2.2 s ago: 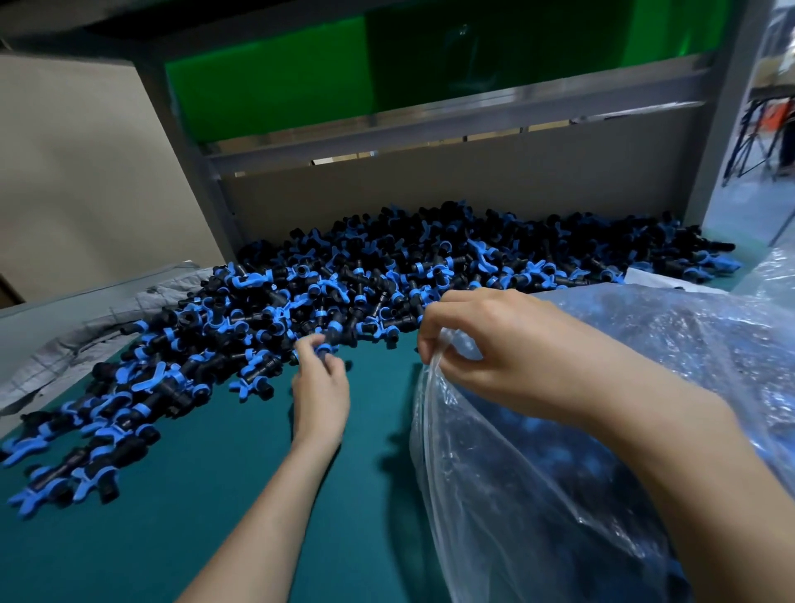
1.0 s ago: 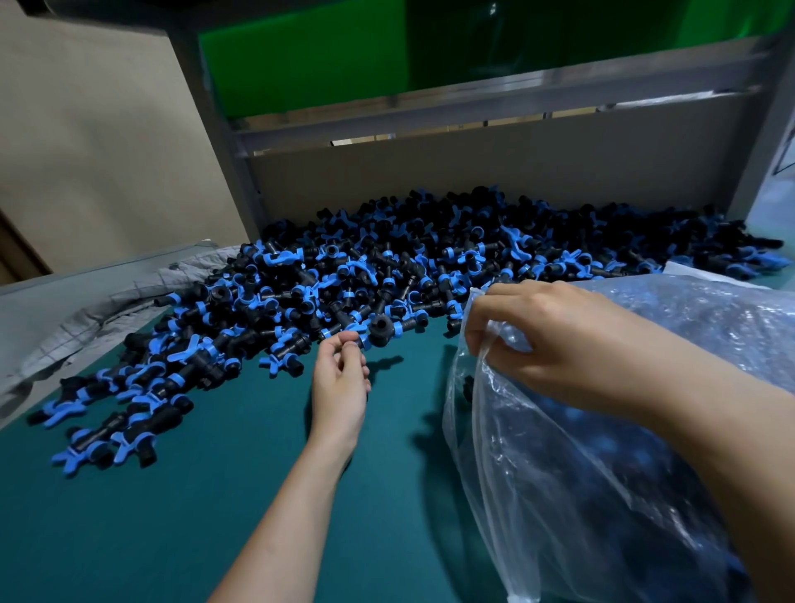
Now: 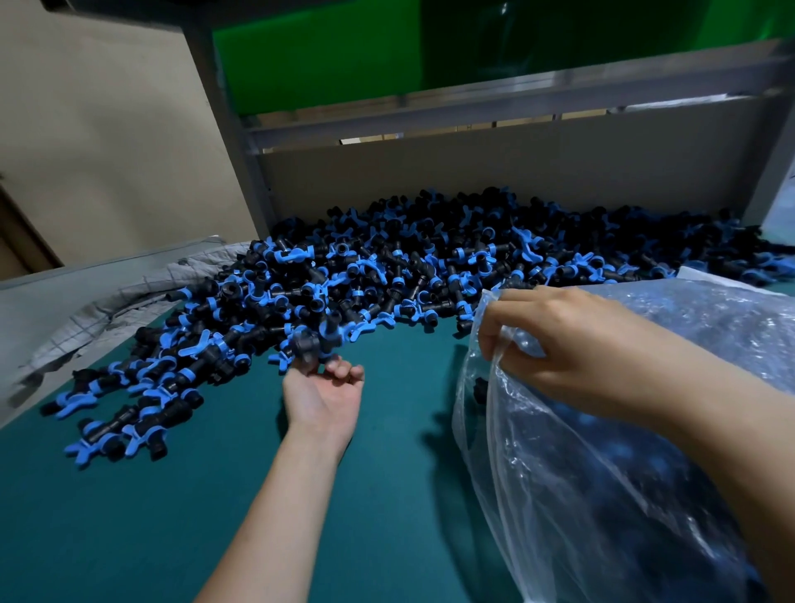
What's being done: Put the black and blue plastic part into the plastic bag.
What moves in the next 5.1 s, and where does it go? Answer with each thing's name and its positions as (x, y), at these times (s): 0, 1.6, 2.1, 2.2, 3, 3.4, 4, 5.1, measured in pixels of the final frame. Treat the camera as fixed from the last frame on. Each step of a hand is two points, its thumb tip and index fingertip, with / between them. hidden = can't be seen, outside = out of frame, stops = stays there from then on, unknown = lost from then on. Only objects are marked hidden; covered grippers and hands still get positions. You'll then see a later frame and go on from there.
clear plastic bag: (619, 441) (678, 443) (685, 447) (679, 448) (667, 440) (671, 447) (646, 445) (637, 445)
black and blue plastic valve: (359, 324) (359, 324) (359, 324) (359, 324) (359, 324) (378, 318) (371, 323) (387, 333)
left hand: (323, 358)/(322, 355) (545, 396)/(547, 408) unknown
right hand: (489, 344)/(487, 354) (509, 319)/(486, 331) (507, 328)/(492, 335) (504, 331)/(489, 339) (499, 336)/(485, 342) (501, 337)/(486, 344) (500, 351)/(483, 355) (497, 353)/(480, 362)

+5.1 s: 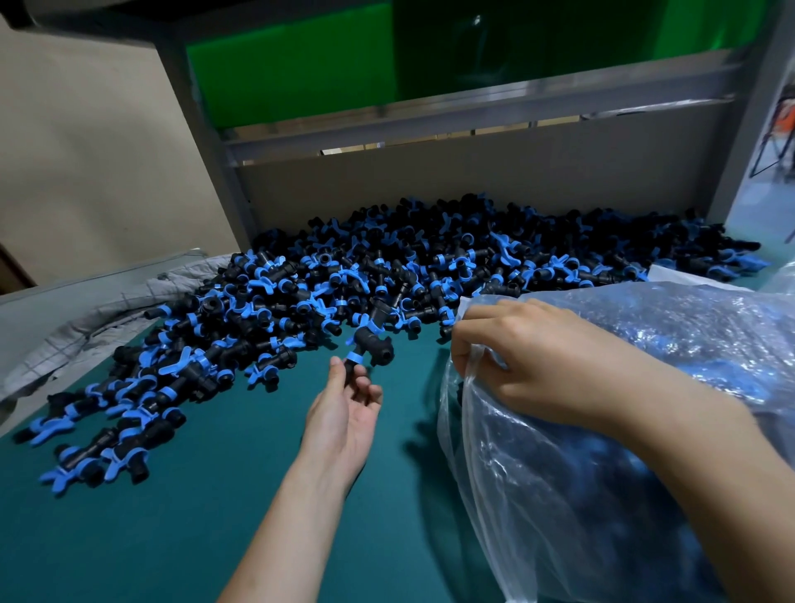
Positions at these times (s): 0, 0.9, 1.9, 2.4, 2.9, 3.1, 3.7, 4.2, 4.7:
clear plastic bag: (609, 441) (605, 441) (625, 438) (665, 426) (656, 427) (640, 430) (639, 432) (616, 436) (602, 440)
black and blue plastic valve: (369, 342) (360, 342) (425, 354) hidden hidden hidden hidden hidden hidden
black and blue plastic valve: (324, 329) (324, 329) (324, 329) (324, 329) (324, 329) (324, 329) (354, 330) (390, 350) (384, 346)
left hand: (339, 357)/(357, 359) (360, 373)/(355, 351) (391, 380)/(402, 361) unknown
right hand: (475, 358)/(459, 368) (476, 359)/(460, 369) (490, 337)/(471, 342) (500, 339)/(482, 338) (497, 338)/(471, 339) (491, 338)/(468, 345) (484, 344)/(465, 352) (492, 353)/(464, 359) (488, 353)/(464, 364)

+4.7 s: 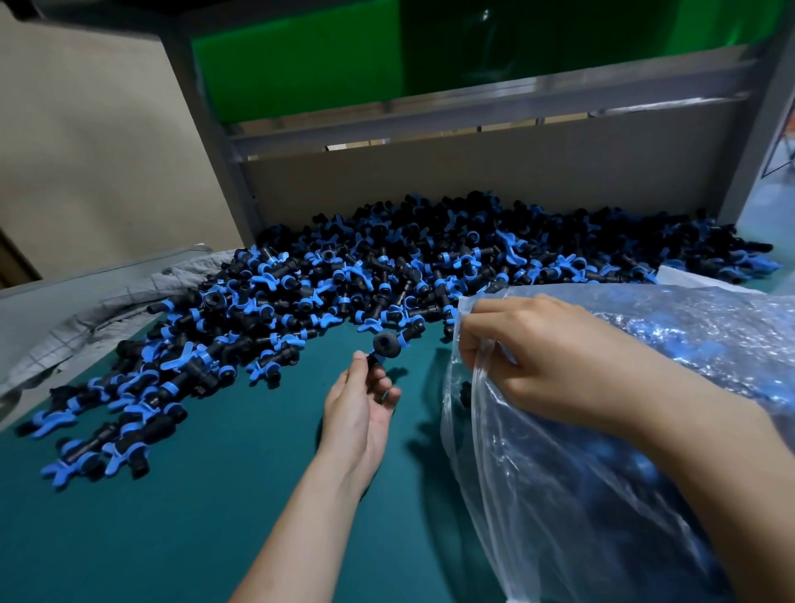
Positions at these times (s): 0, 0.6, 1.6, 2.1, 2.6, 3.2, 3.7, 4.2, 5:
clear plastic bag: (611, 445) (612, 443) (652, 439) (662, 429) (645, 441) (633, 438) (649, 438) (616, 437) (612, 438)
black and blue plastic valve: (388, 344) (358, 355) hidden hidden hidden hidden hidden hidden hidden
black and blue plastic valve: (265, 369) (265, 369) (265, 369) (265, 369) (265, 369) (245, 373) (328, 350) (373, 340) (386, 347)
right hand: (494, 354)/(470, 364) (496, 355)/(472, 363) (498, 333)/(479, 338) (511, 335)/(485, 343) (490, 340)/(471, 353) (488, 351)/(466, 364) (486, 349)/(469, 359) (494, 357)/(469, 367) (489, 351)/(468, 366)

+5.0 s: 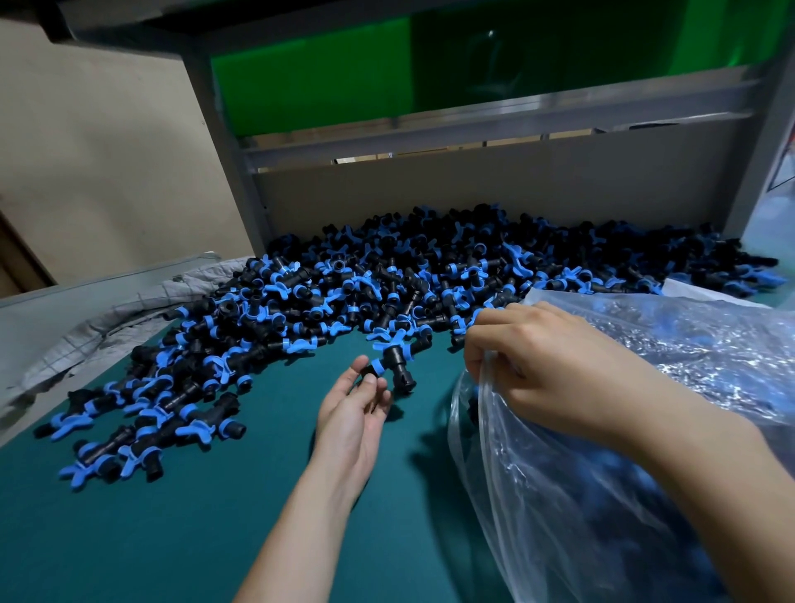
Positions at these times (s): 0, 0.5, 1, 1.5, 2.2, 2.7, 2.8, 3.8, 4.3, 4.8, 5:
clear plastic bag: (619, 448) (618, 447) (624, 450) hidden hidden hidden hidden (654, 446) (653, 447) (638, 452) (637, 451)
black and blue plastic valve: (395, 356) (334, 349) (426, 364) hidden hidden hidden hidden hidden hidden hidden hidden
black and blue plastic valve: (299, 342) (299, 342) (299, 342) (299, 342) (299, 342) (299, 342) (299, 342) (303, 349) (408, 349) (414, 356) (413, 356)
left hand: (375, 382)/(371, 360) (363, 373)/(367, 362) (406, 384)/(411, 370) unknown

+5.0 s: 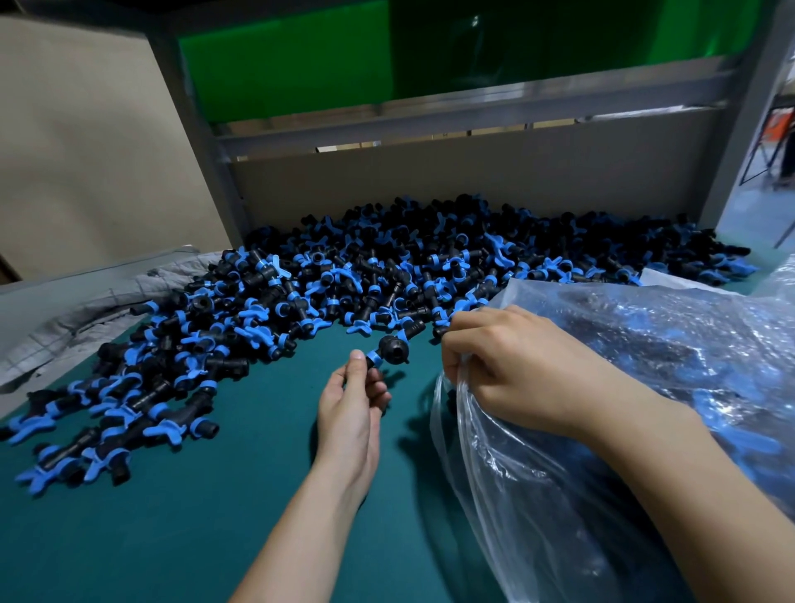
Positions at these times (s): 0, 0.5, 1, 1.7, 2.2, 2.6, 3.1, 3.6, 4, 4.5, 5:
clear plastic bag: (614, 440) (611, 438) (609, 437) (604, 437) (607, 438) (617, 442) (661, 436) (636, 436) (614, 433) stops
black and blue plastic valve: (393, 348) (324, 349) (386, 344) (368, 376) (404, 349) (414, 360) hidden hidden hidden hidden hidden
left hand: (357, 352)/(367, 364) (335, 359)/(340, 372) (365, 354)/(373, 342) (365, 351)/(375, 340) (361, 347)/(373, 362) (373, 350)/(379, 370) unknown
right hand: (479, 366)/(452, 380) (477, 365)/(453, 379) (476, 364)/(453, 381) (478, 364)/(452, 378) (475, 363)/(450, 377) (468, 357)/(447, 373) (478, 337)/(458, 351) (477, 347)/(448, 359) (480, 363)/(455, 375) stops

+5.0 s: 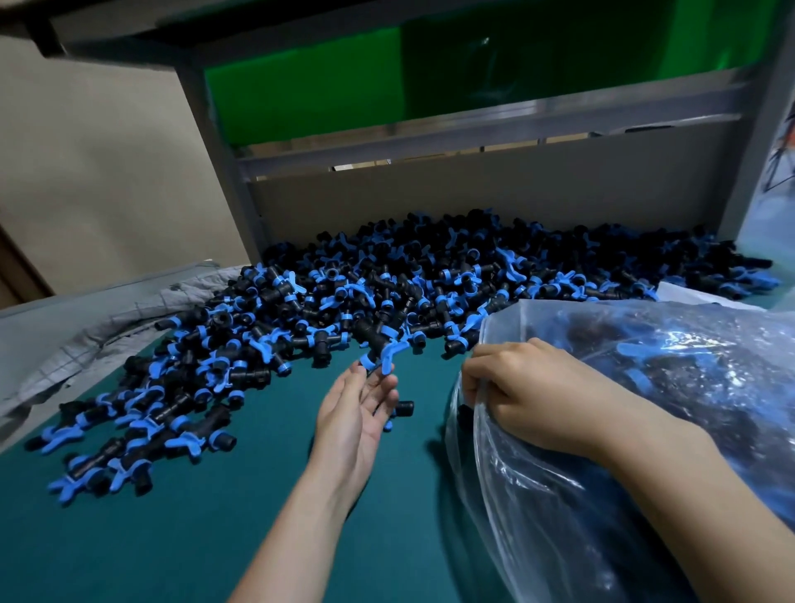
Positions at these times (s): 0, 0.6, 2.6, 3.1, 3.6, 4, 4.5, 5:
clear plastic bag: (621, 450) (612, 454) (672, 466) (660, 461) (626, 457) (617, 458) stops
black and blue plastic valve: (383, 344) (412, 365) hidden hidden hidden hidden hidden hidden
black and blue plastic valve: (393, 412) (393, 412) (393, 412) (393, 412) (386, 401) (362, 358) (372, 364) (304, 348)
left hand: (362, 367)/(370, 361) (378, 377)/(384, 362) unknown
right hand: (494, 379)/(466, 396) (494, 383)/(468, 395) (489, 361)/(461, 372) (494, 373)/(467, 385) (493, 380)/(471, 398) stops

